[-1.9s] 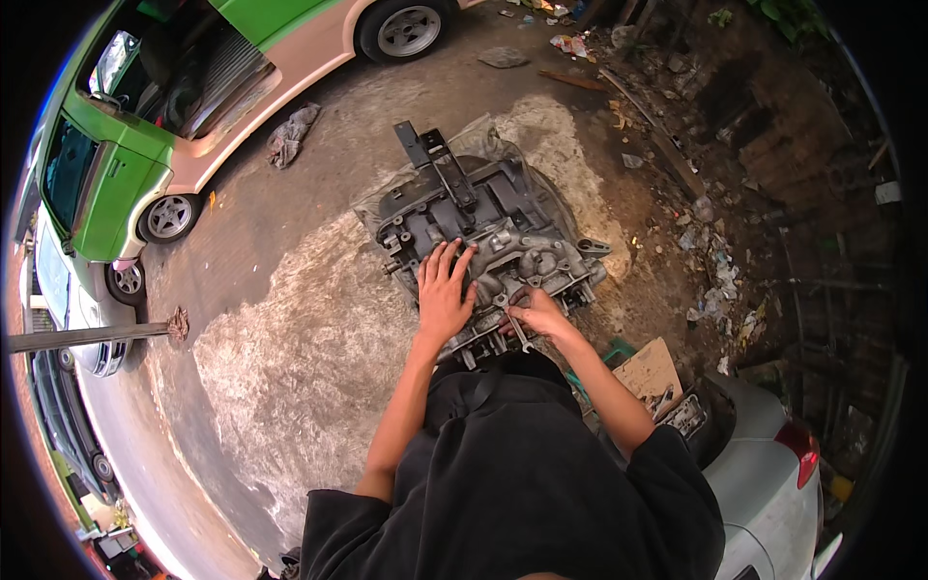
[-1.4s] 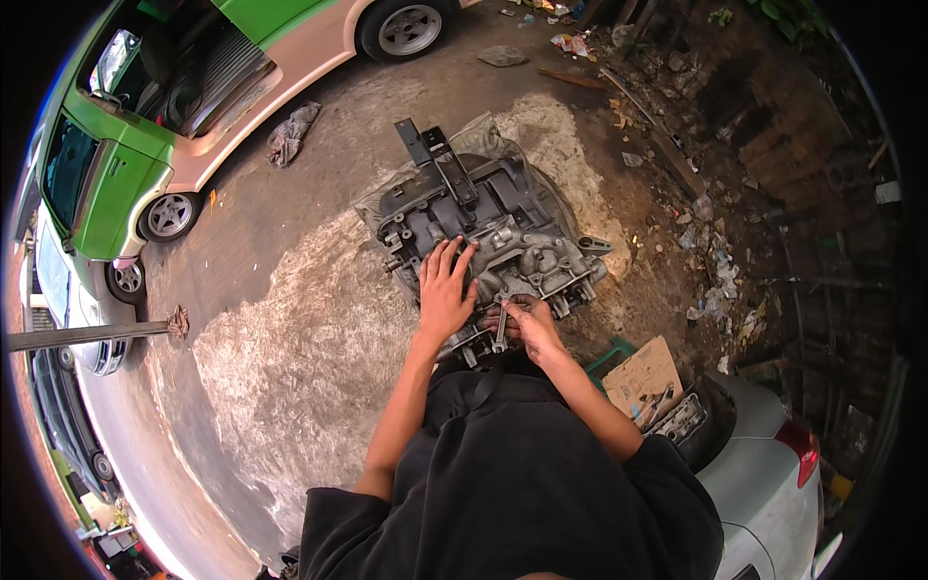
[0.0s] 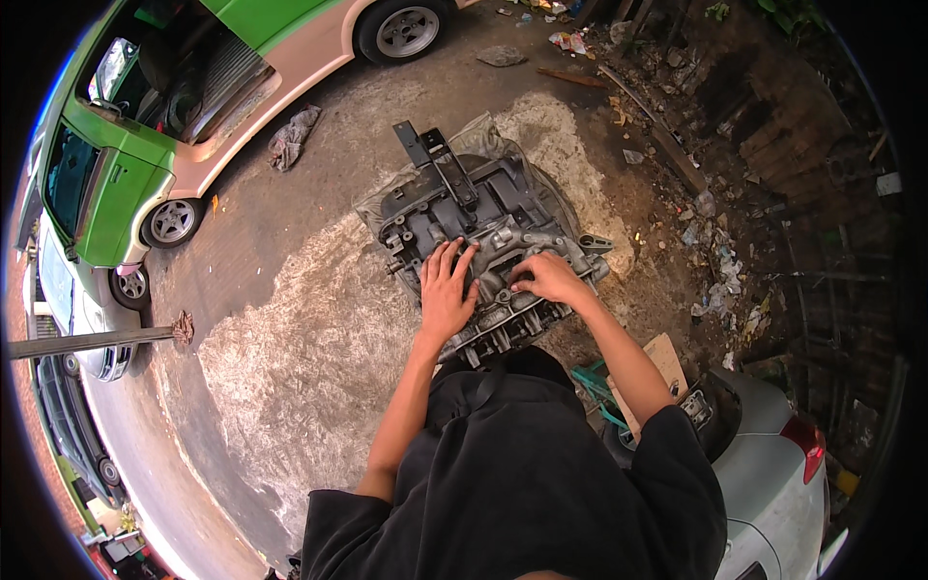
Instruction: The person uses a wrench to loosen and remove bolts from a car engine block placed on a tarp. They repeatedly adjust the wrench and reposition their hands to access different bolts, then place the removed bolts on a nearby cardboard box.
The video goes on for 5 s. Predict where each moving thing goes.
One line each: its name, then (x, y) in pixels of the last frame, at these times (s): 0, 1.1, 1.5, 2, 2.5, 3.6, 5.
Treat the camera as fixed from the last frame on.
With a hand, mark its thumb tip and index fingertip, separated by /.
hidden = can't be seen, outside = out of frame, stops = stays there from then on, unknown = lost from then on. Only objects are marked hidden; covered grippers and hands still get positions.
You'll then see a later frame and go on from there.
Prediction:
silver metal wrench: (525, 290) (532, 301) (529, 296) (527, 288) (524, 291) (530, 304) (494, 319)
right hand: (513, 291)/(513, 281) (526, 295)/(526, 285) (521, 292)/(520, 286) (519, 292)/(518, 283) (513, 290)/(514, 283) (527, 293)/(525, 290) (495, 306)/(500, 310)

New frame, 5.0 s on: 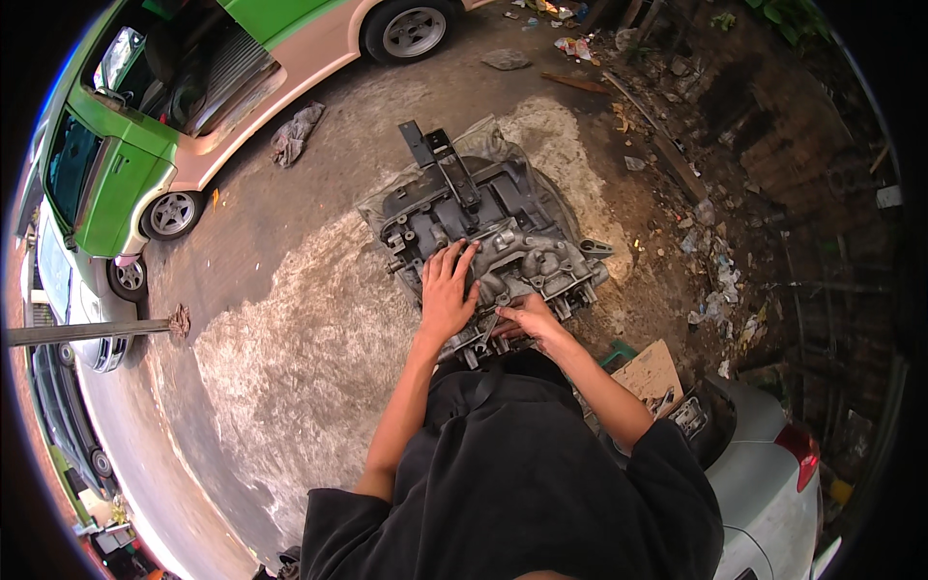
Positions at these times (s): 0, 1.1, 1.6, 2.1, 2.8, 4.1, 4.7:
silver metal wrench: (493, 320) (527, 294) (527, 294) (502, 324) (528, 307) (526, 299) (486, 324)
right hand: (495, 308)/(500, 312) (518, 295)/(520, 289) (511, 295)/(517, 291) (500, 306)/(503, 311) (522, 296)/(526, 296) (511, 302)/(523, 305) (498, 299)/(493, 308)

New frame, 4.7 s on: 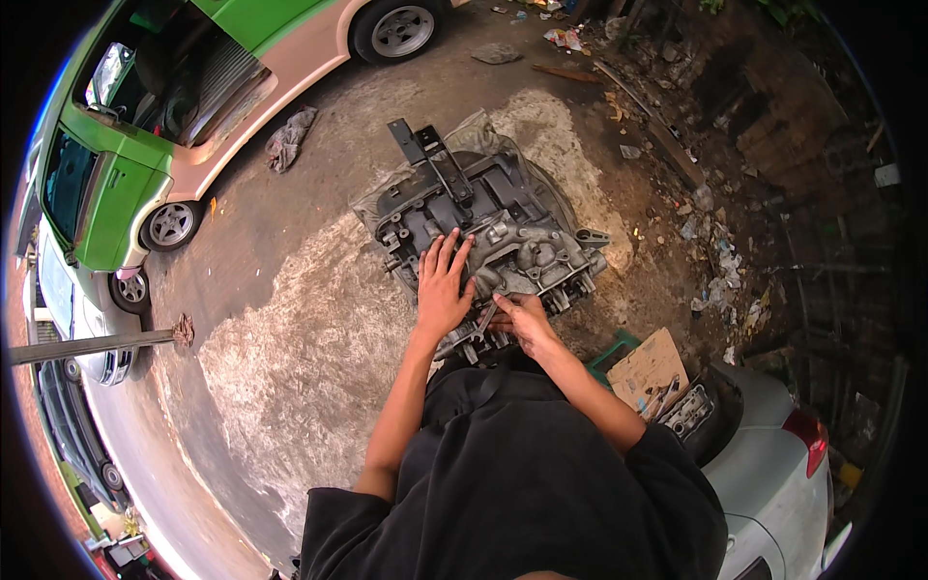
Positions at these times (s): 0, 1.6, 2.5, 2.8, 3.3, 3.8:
silver metal wrench: (484, 319) (493, 322) (525, 292) (523, 289) (522, 311) (485, 318)
right hand: (495, 293)/(491, 302) (492, 301)/(497, 307) (517, 289)/(521, 287) (511, 288)/(517, 285) (511, 300)/(512, 305) (495, 299)/(490, 307)

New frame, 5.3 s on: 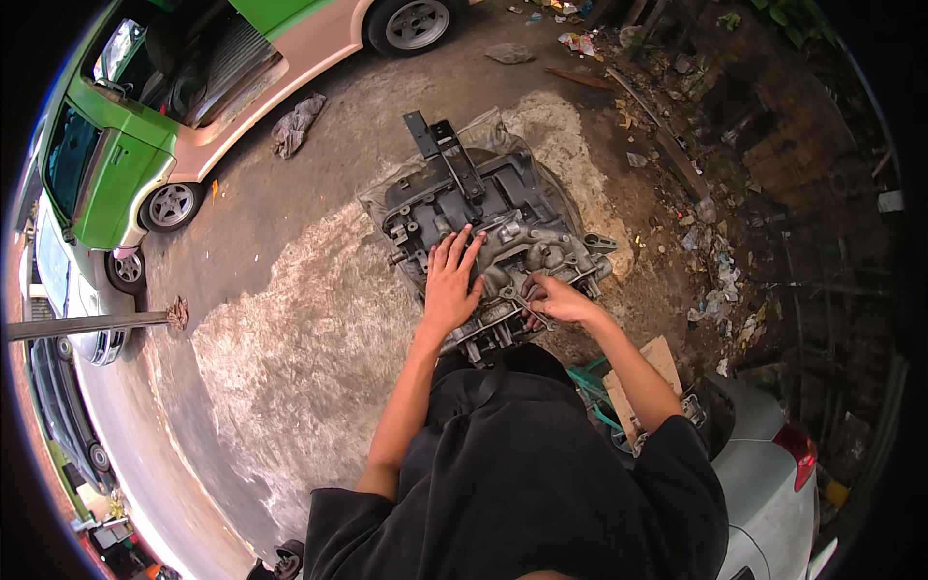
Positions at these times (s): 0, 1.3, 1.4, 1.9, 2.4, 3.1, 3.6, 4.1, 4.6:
silver metal wrench: (528, 309) (483, 320) (479, 319) (537, 298) (539, 293) (494, 319) (485, 318) (481, 320) (551, 289)
right hand: (525, 304)/(522, 301) (481, 315)/(479, 311) (476, 313)/(474, 309) (543, 287)/(540, 282) (533, 287)/(531, 285) (492, 317)/(492, 314) (483, 321)/(478, 317) (482, 321)/(480, 318) (549, 287)/(544, 278)

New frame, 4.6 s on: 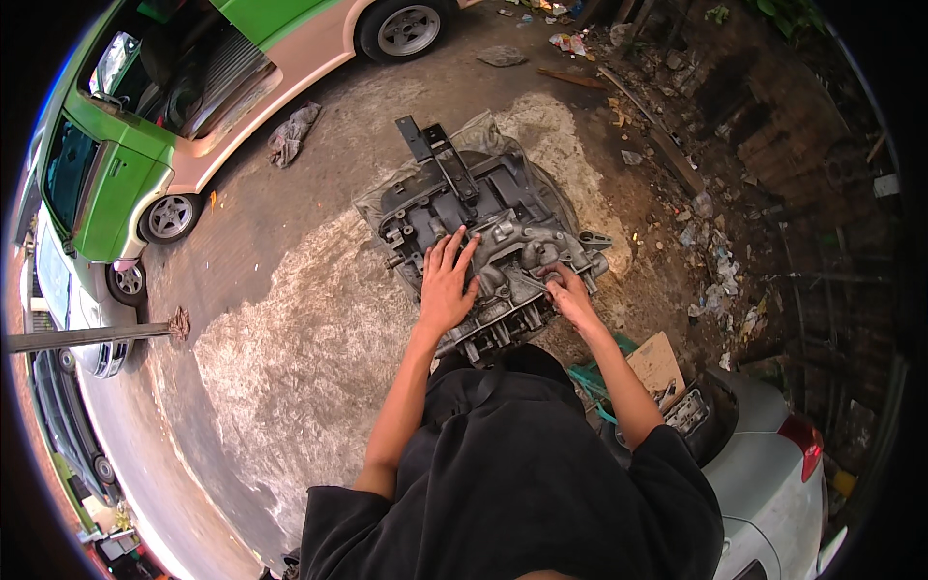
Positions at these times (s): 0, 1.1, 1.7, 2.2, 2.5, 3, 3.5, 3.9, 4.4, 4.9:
silver metal wrench: (548, 287) (493, 321) (500, 305) (550, 286) (532, 294) (502, 320) (486, 319) (503, 313) (546, 285) (528, 285)
right hand: (546, 285)/(540, 277) (492, 323)/(487, 321) (498, 302)/(503, 298) (548, 287)/(544, 286) (534, 288)/(534, 287) (502, 320)/(497, 320) (489, 326)/(485, 320) (500, 318)/(497, 315) (546, 287)/(538, 285) (535, 282)/(528, 282)

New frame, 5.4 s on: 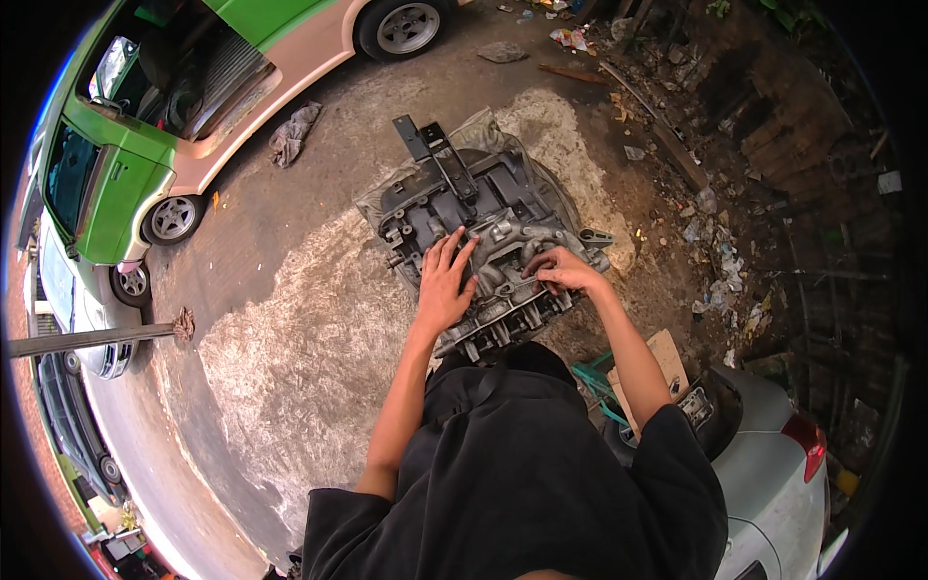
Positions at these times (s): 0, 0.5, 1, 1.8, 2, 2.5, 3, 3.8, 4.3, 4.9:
silver metal wrench: (526, 281) (528, 300) (527, 289) (495, 315) (508, 313) (544, 280) (528, 281) (529, 299) (530, 290) (499, 320)
right hand: (537, 276)/(525, 277) (532, 301)/(526, 294) (530, 284)/(524, 283) (496, 314)/(487, 314) (511, 309)/(504, 309) (550, 286)/(545, 281) (534, 275)/(532, 276) (542, 300)/(531, 292) (540, 288)/(528, 286) (501, 315)/(492, 313)

